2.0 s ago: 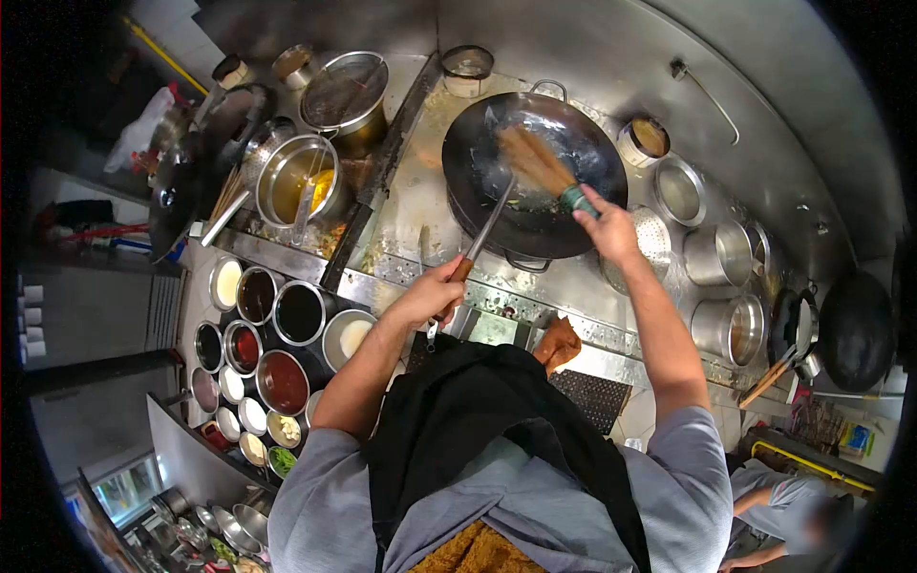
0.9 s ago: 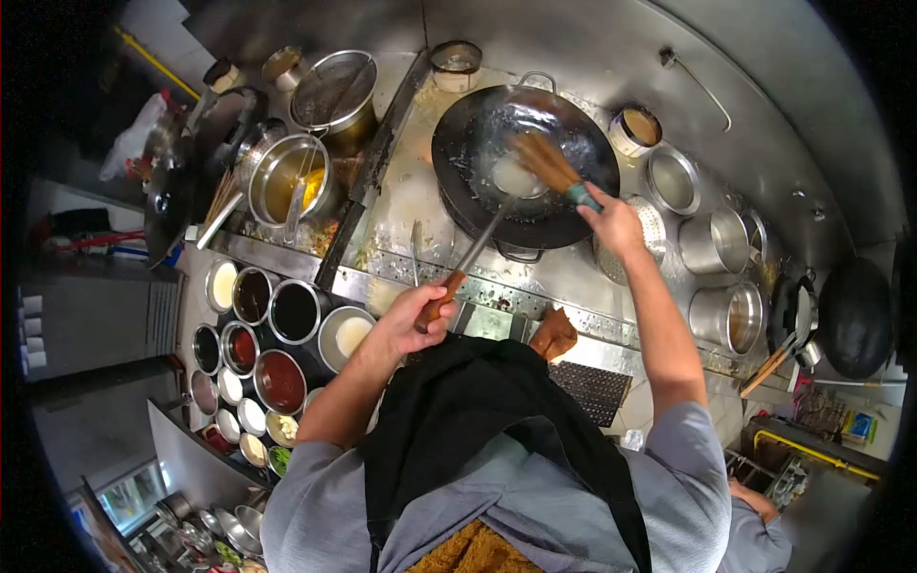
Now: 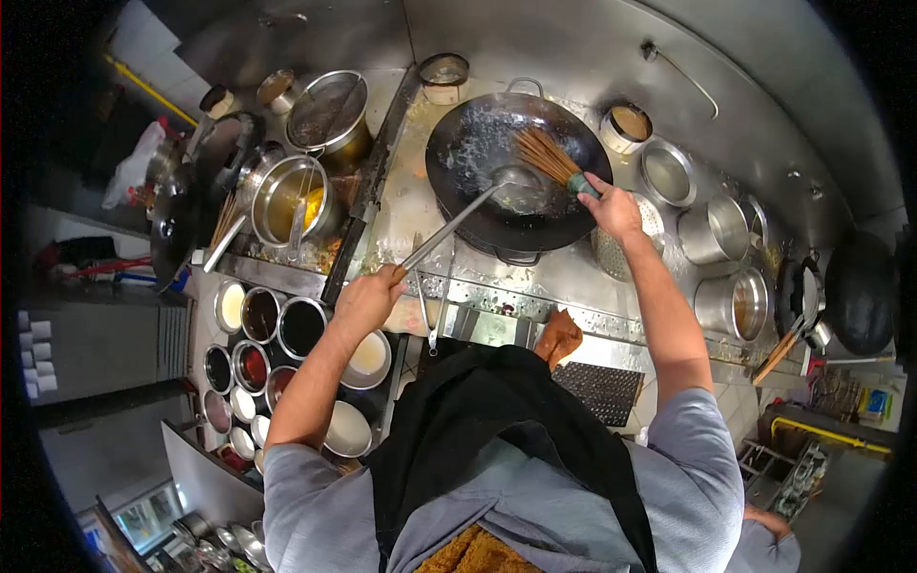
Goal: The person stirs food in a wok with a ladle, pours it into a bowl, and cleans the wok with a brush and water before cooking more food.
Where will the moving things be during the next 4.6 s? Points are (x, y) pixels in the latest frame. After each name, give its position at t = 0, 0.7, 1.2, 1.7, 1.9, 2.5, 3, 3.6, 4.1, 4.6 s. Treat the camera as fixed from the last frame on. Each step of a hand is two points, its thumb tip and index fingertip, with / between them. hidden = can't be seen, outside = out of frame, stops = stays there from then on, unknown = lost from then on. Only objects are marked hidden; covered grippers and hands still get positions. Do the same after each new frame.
bamboo wok brush with green handle: (557, 163) (545, 152) (553, 180) (552, 187) (598, 182) (711, 374) (699, 386) (680, 351) (735, 384) (741, 362)
long steel ladle with wooden grip: (453, 225) (438, 219) (437, 222) (449, 217) (463, 212) (693, 230) (717, 241) (624, 268) (750, 315) hidden
left hand: (400, 284)/(394, 265) (354, 258)/(348, 257) (357, 255)/(350, 254) (391, 300)/(387, 300) (407, 312)/(405, 312) (664, 255)/(668, 242) (688, 237)/(697, 240) (579, 302)/(576, 279) (696, 339)/(710, 307) (701, 401)/(714, 359)
right hand: (580, 195)/(587, 174) (568, 192)/(574, 176) (572, 191)/(581, 176) (583, 229)/(596, 208) (602, 235)/(616, 216) (699, 413)/(708, 403) (691, 423)/(696, 413) (682, 388)/(686, 373) (710, 421)/(718, 413) (689, 400)/(714, 391)

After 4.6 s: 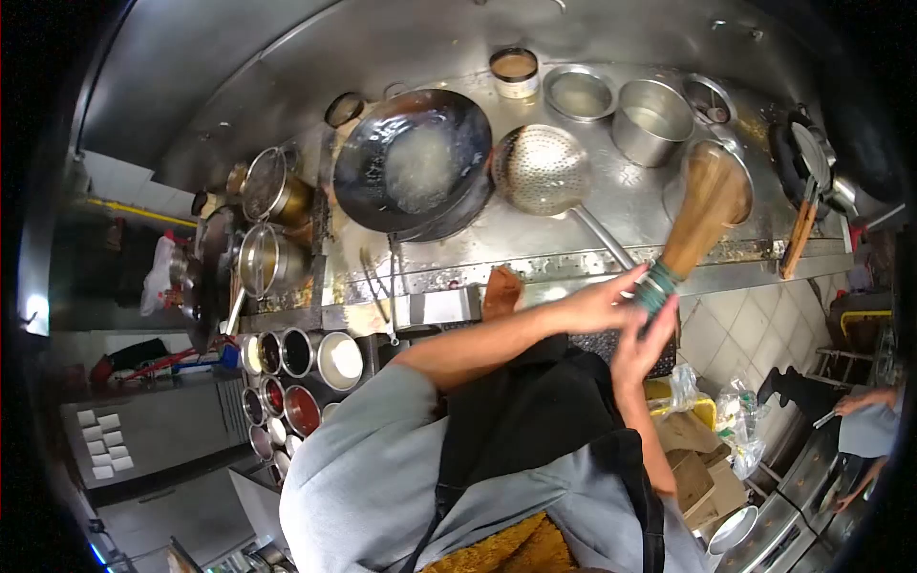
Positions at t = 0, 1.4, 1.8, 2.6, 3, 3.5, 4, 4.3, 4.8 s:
bamboo wok brush with green handle: (685, 241) (429, 178) (434, 148) (338, 170) (379, 204) (350, 134) (288, 208) (284, 289) (310, 295)
black two-handled wok: (413, 160) (418, 160) (415, 166) (414, 169) (412, 167) (419, 169) (411, 186) (408, 194) (421, 189)
left hand: (642, 309)/(641, 250) (408, 199)/(416, 172) (417, 179)/(417, 154) (338, 198)/(338, 189) (361, 232)/(373, 212) (352, 148)/(340, 139) (297, 250)/(282, 233) (301, 325)/(280, 309) (326, 334)/(305, 315)
right hand: (627, 312)/(664, 292) (402, 241)/(407, 243) (401, 239)/(404, 240) (397, 241)/(401, 243) (392, 240)/(402, 242) (394, 244)/(404, 246) (397, 268)/(401, 267) (387, 280)/(399, 277) (399, 271)/(414, 274)

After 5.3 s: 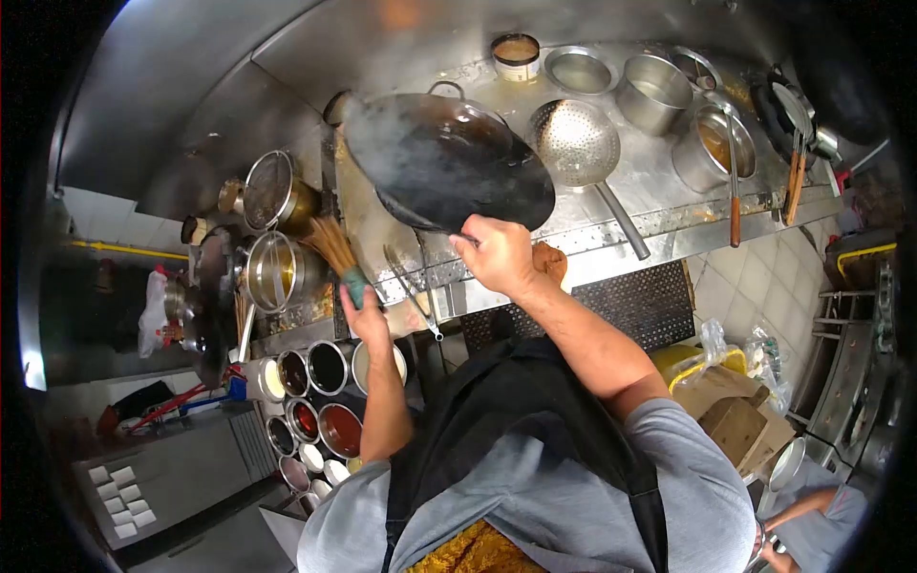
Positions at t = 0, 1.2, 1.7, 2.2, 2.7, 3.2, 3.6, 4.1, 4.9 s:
bamboo wok brush with green handle: (341, 261) (331, 113) (353, 119) (377, 125) (406, 153) (438, 178) (353, 120) (375, 109) (352, 256)
long steel ladle with wooden grip: (734, 168) (734, 168) (734, 168) (734, 168) (734, 168) (734, 168) (734, 168) (734, 168) (730, 145)
black two-handled wok: (450, 163) (436, 151) (440, 152) (439, 153) stops
left hand: (366, 281)/(341, 279) (354, 143)/(335, 129) (371, 148)/(353, 132) (391, 156)/(376, 133) (393, 178)/(386, 153) (403, 204)/(408, 173) (366, 156)/(346, 135) (401, 141)/(379, 126) (384, 271)/(351, 263)
right hand: (458, 232)/(473, 233) (432, 224)/(440, 220) (438, 222)/(444, 220) (440, 221)/(447, 218) (440, 224)/(447, 221) (439, 224)/(447, 219) (439, 224)/(447, 220) (446, 221)/(451, 218) (704, 178)/(727, 164)

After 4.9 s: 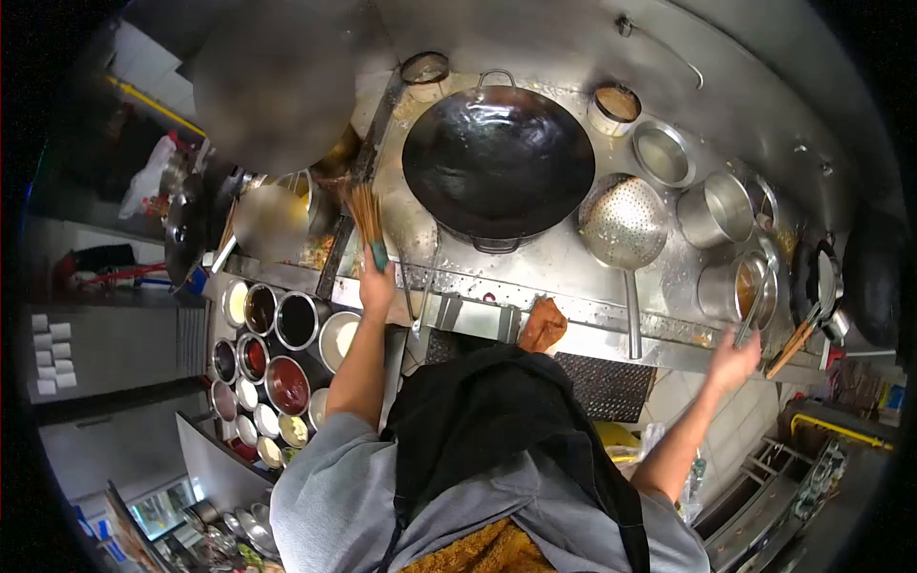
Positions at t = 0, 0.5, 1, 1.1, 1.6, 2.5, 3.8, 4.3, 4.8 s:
bamboo wok brush with green handle: (370, 229) (382, 264) stops
long steel ladle with wooden grip: (758, 298) (701, 258) (243, 226) (230, 231) (239, 200) (257, 156) (249, 180) (218, 176) (237, 184)
fine mesh strainer with metal handle: (313, 117) (313, 117) (313, 117) (313, 117) (407, 14) (390, 65) (372, 78) (359, 64) (310, 123)
left hand: (394, 259)/(366, 236) (480, 277)/(479, 253) (297, 259)/(291, 249) (281, 266)/(276, 256) (254, 233)/(249, 220) (254, 161)/(256, 167) (248, 200)/(261, 190) (221, 189)/(235, 175) (254, 202)/(261, 192)
right hand: (724, 328)/(749, 328) (648, 309)/(654, 307) (312, 229)/(315, 235) (277, 226)/(281, 234) (431, 115)/(428, 93) (428, 188)/(425, 164) (389, 203)/(391, 179) (368, 190)/(368, 168) (323, 197)/(320, 189)

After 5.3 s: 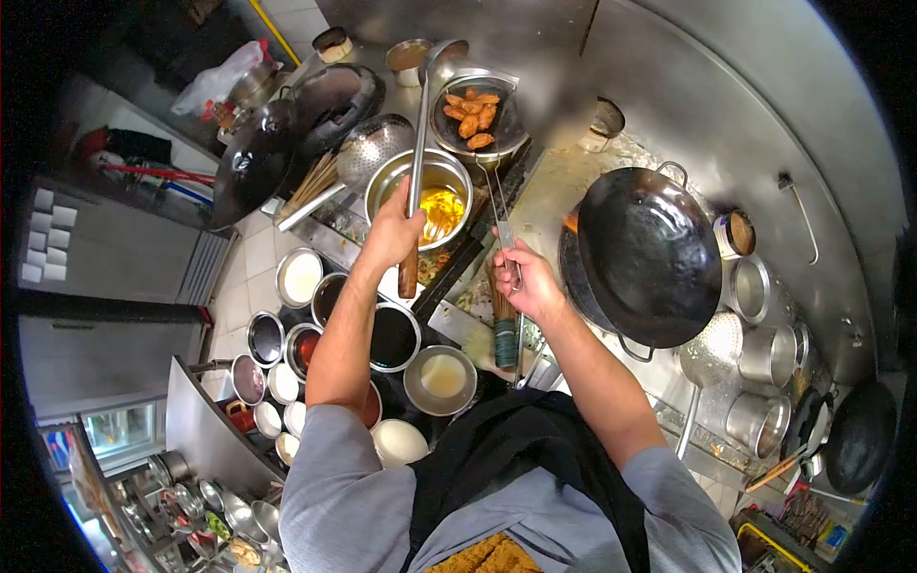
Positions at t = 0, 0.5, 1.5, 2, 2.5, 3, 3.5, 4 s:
long steel ladle with wooden grip: (417, 165) (441, 174) (767, 441) (773, 447) (762, 450) stops
left hand: (421, 210)/(407, 176) (450, 242)/(447, 224) (728, 473)/(738, 453) (611, 481)/(612, 473) (566, 491)/(568, 482) (496, 359)/(501, 349) (460, 265)/(466, 258) (439, 327)/(445, 320)
right hand: (507, 248)/(497, 229) (502, 241)/(490, 238) (722, 476)/(725, 461) (738, 463)/(745, 461) (737, 455)/(748, 454) (674, 431)/(686, 416) (595, 359)/(595, 342) (492, 223)/(483, 219)

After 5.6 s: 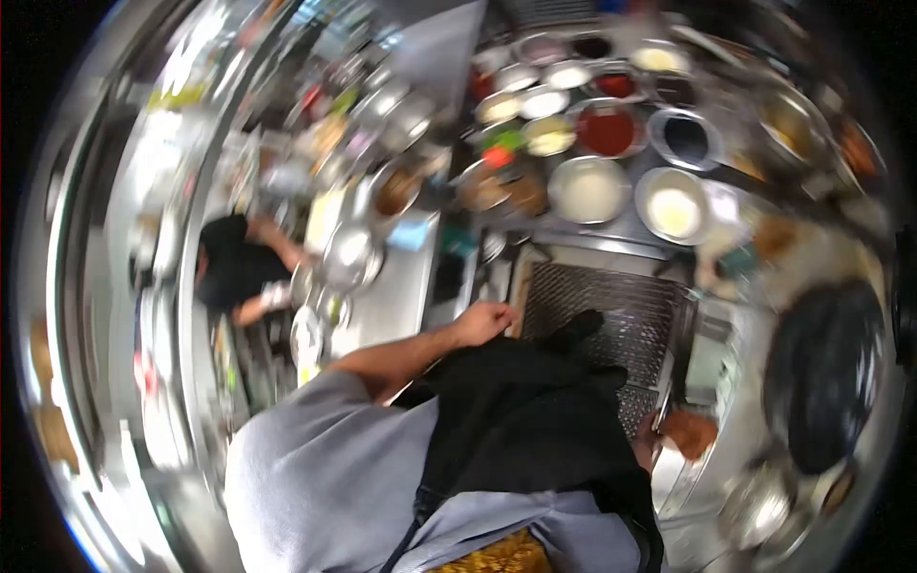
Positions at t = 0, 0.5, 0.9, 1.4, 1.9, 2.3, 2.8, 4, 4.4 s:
black two-handled wok: (828, 375) (828, 375) (828, 375) (828, 375) (828, 375) (828, 375) (828, 375) (787, 399) (790, 393)
small steel bowl: (335, 307) (335, 307) (333, 311) (313, 332) (605, 213) hidden (859, 360) (353, 349) hidden
left hand: (511, 317)/(511, 317) (364, 339)/(372, 342) (332, 327)/(337, 327) (318, 333)/(325, 333) (556, 251)/(538, 250) (865, 358)/(865, 350) (845, 351)/(847, 345) (402, 326)/(417, 324) (765, 177)/(761, 184)
right hand: (666, 420)/(668, 410) (646, 395)/(637, 396) (655, 407)/(651, 399) (626, 434)/(635, 430) (692, 439)/(702, 429) (678, 492)/(692, 490) (714, 469)/(729, 474) (689, 414)/(693, 425) (695, 404)/(692, 423)

